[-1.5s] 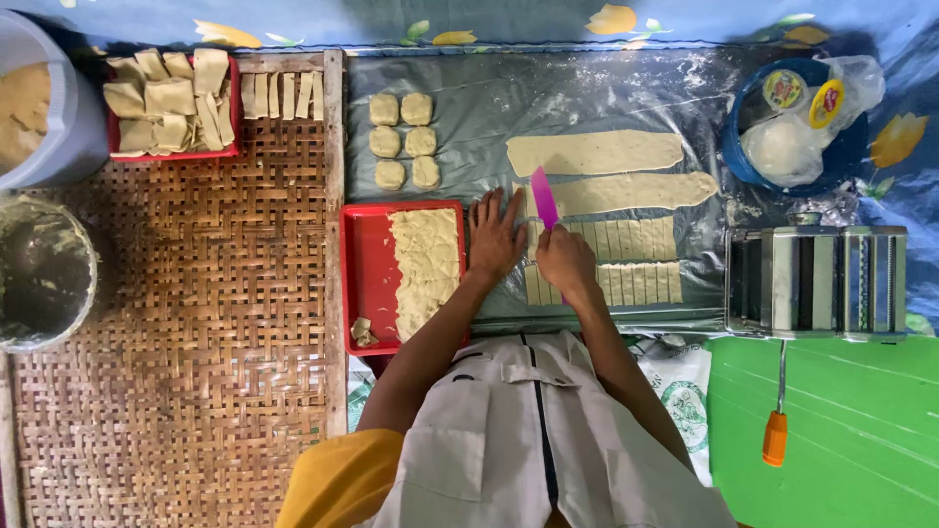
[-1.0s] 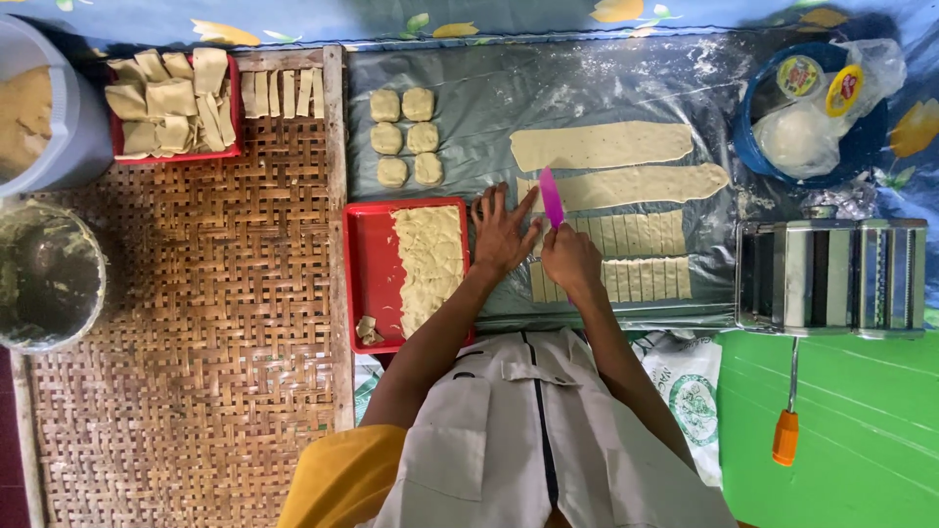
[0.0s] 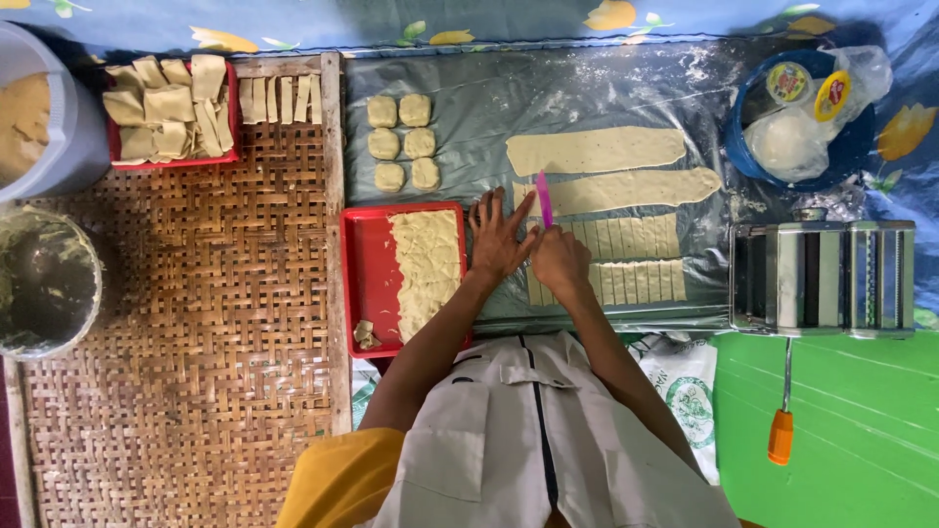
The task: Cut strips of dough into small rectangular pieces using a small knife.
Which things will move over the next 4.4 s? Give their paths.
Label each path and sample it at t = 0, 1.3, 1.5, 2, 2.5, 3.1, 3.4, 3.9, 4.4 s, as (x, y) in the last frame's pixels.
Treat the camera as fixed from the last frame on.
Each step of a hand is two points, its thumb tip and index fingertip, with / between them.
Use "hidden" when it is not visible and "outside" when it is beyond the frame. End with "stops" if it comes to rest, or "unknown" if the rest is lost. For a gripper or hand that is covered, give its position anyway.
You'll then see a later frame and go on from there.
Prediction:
small pink knife: (544, 204) (550, 234) (547, 222) (555, 204) (559, 206) (555, 202) (556, 207) (558, 230) (560, 233)
right hand: (533, 234)/(549, 245) (541, 271)/(549, 281) (541, 259)/(550, 268) (544, 234)/(557, 245) (558, 234)/(566, 244) (549, 237)/(558, 244) (549, 240)/(559, 248) (551, 263)/(562, 272) (552, 266)/(562, 276)

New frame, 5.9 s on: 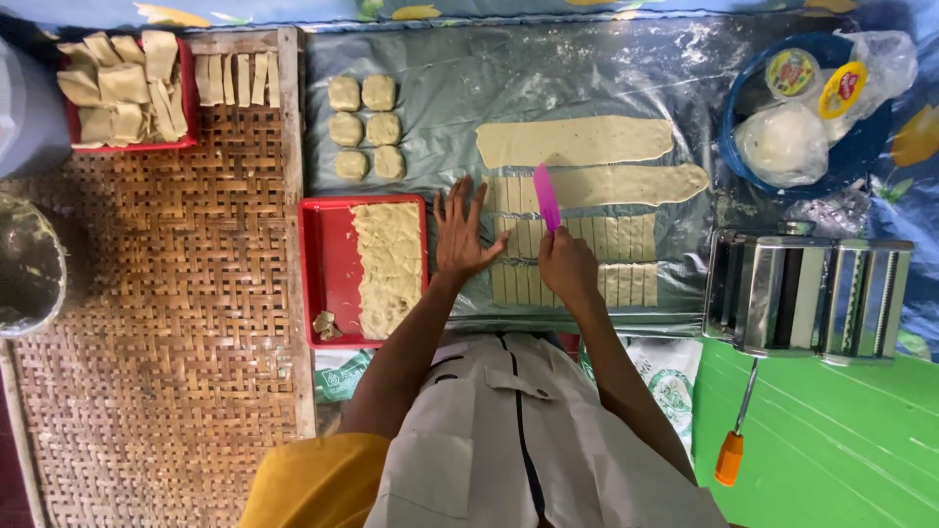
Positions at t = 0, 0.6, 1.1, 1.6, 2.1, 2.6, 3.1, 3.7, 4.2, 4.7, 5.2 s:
small pink knife: (547, 202) (543, 204) (545, 226) (546, 215) (564, 204) stops
left hand: (511, 233)/(486, 186) (512, 233)/(488, 185) (511, 231)/(484, 184) (509, 230)/(482, 184) (506, 232)/(479, 187) (539, 219)/(537, 187) (549, 222)/(542, 189) (550, 222)/(543, 188) (548, 223)/(542, 189) (547, 223)/(540, 189) (537, 221)/(528, 190)
right hand: (546, 235)/(554, 243) (536, 241)/(545, 250) (537, 262)/(547, 269) (529, 260)/(541, 263) (562, 234)/(567, 249) (560, 233)/(569, 243) (559, 231)/(569, 240) (558, 232)/(568, 242) (557, 232)/(567, 243) (546, 237)/(555, 246) (552, 240)/(560, 252)

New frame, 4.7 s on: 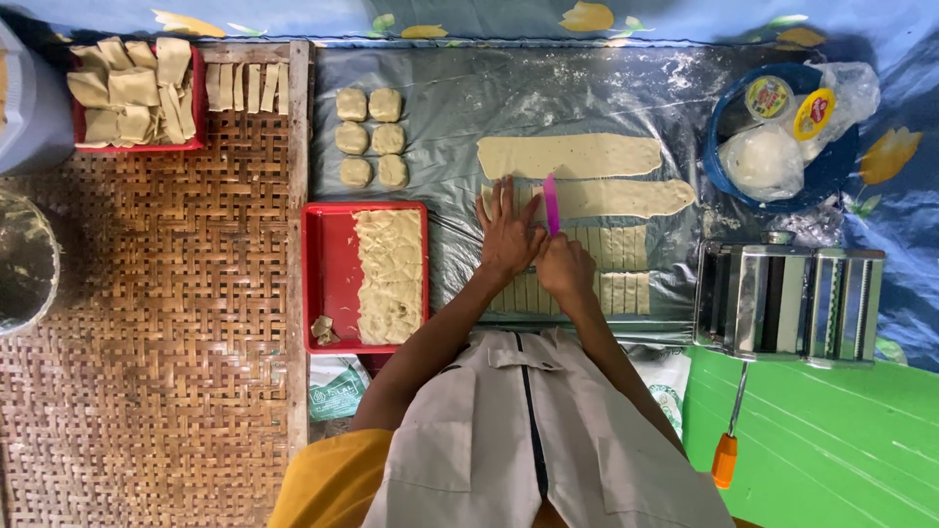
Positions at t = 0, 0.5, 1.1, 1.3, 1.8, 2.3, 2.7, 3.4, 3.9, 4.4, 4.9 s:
small pink knife: (552, 210) (555, 214) (558, 234) (558, 234) (552, 205) (567, 205) (566, 205) (564, 214) (566, 229) (564, 221) (569, 194)
left hand: (545, 231)/(539, 199) (535, 229)/(527, 199) (525, 229)/(524, 204) (527, 230)/(525, 204) (535, 231)/(533, 200) (551, 228)/(553, 193) stops
right hand: (544, 244)/(552, 253) (549, 247)/(556, 259) (552, 263)/(560, 278) (552, 264)/(558, 277) (548, 235)/(557, 243) (565, 233)/(573, 247) (564, 234)/(571, 245) (558, 241)/(567, 253) (563, 257)/(569, 270) (563, 246)/(566, 261) (567, 224)/(570, 238)

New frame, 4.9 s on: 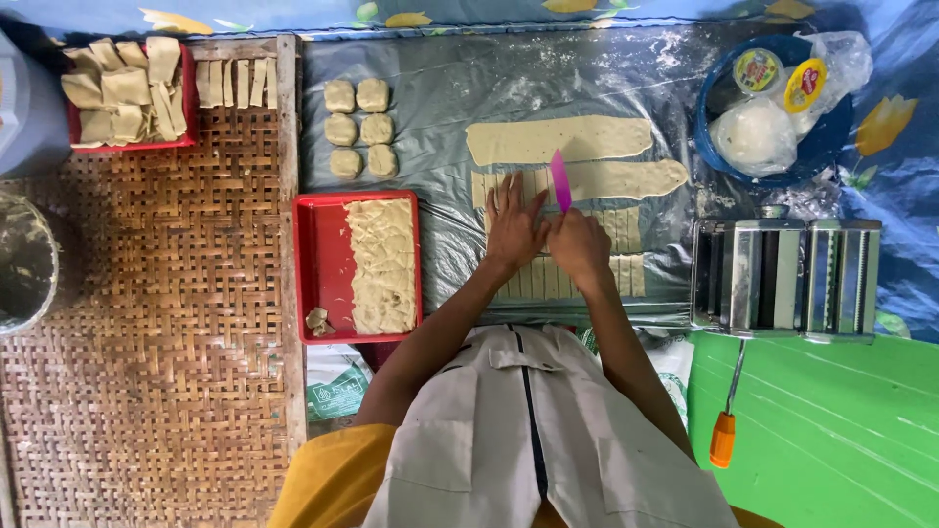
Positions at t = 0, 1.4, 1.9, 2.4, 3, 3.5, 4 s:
small pink knife: (562, 186) (567, 197) (568, 211) (573, 223) (572, 194) (589, 191) (571, 200)
right hand: (560, 216)/(565, 231) (567, 225)/(574, 237) (564, 242)/(572, 254) (568, 252)/(576, 266) (568, 221)/(574, 236) (584, 219)/(590, 235) (572, 230)/(577, 240)

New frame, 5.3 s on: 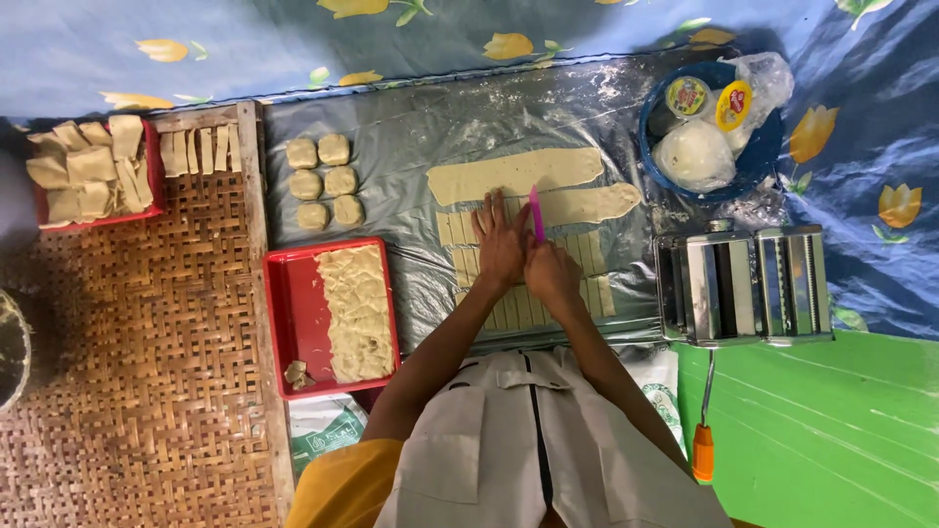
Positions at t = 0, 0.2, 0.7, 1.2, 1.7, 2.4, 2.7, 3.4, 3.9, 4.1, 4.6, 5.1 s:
small pink knife: (537, 219) (539, 229) (548, 246) (566, 228) (558, 217) (556, 213) (557, 214) (561, 233) (563, 245) (564, 247) (557, 219) (562, 212)
right hand: (529, 252)/(540, 258) (533, 262)/(542, 271) (546, 276)/(555, 289) (564, 255)/(570, 269) (560, 246)/(566, 260) (558, 238)/(564, 254) (560, 236)/(566, 252) (561, 260)/(569, 274) (567, 271)/(576, 286) (569, 272)/(575, 287) (558, 247)/(566, 259) (565, 243)/(571, 254)

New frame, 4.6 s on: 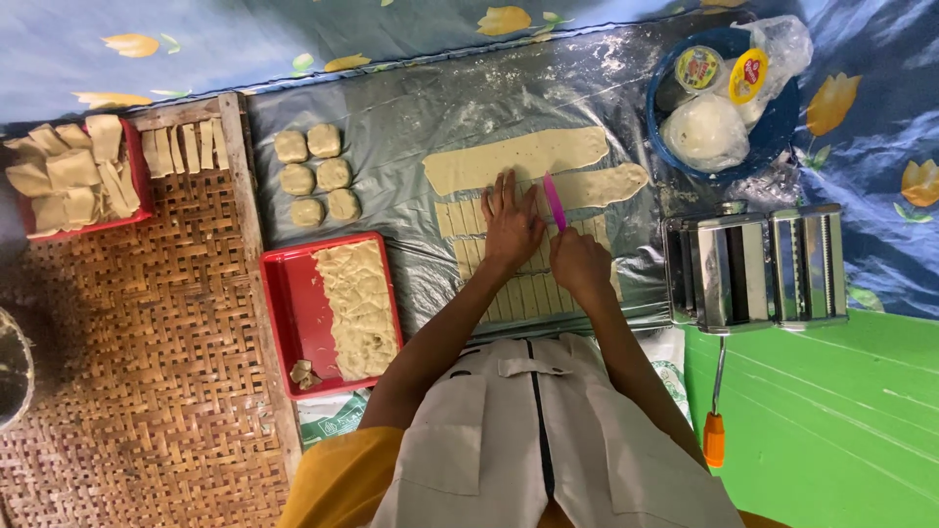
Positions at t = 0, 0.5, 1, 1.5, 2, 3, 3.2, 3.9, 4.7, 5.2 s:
small pink knife: (556, 207) (560, 199) (562, 201) (562, 200) (563, 200) (565, 219) (566, 226) (562, 220) (574, 203) (573, 201)
left hand: (537, 222)/(534, 190) (544, 224)/(544, 188) (547, 224)/(544, 190) (547, 226)/(543, 190) (547, 224)/(544, 190) (534, 222)/(530, 193) (533, 222)/(531, 193) (534, 223)/(532, 195) (556, 223)/(555, 194) (555, 223)/(554, 194)
right hand: (557, 235)/(567, 247) (565, 231)/(571, 242) (562, 230)/(572, 244) (565, 230)/(571, 244) (564, 231)/(572, 243) (564, 250)/(574, 264) (567, 257)/(575, 272) (563, 248)/(571, 266) (575, 234)/(582, 247) (575, 231)/(581, 244)

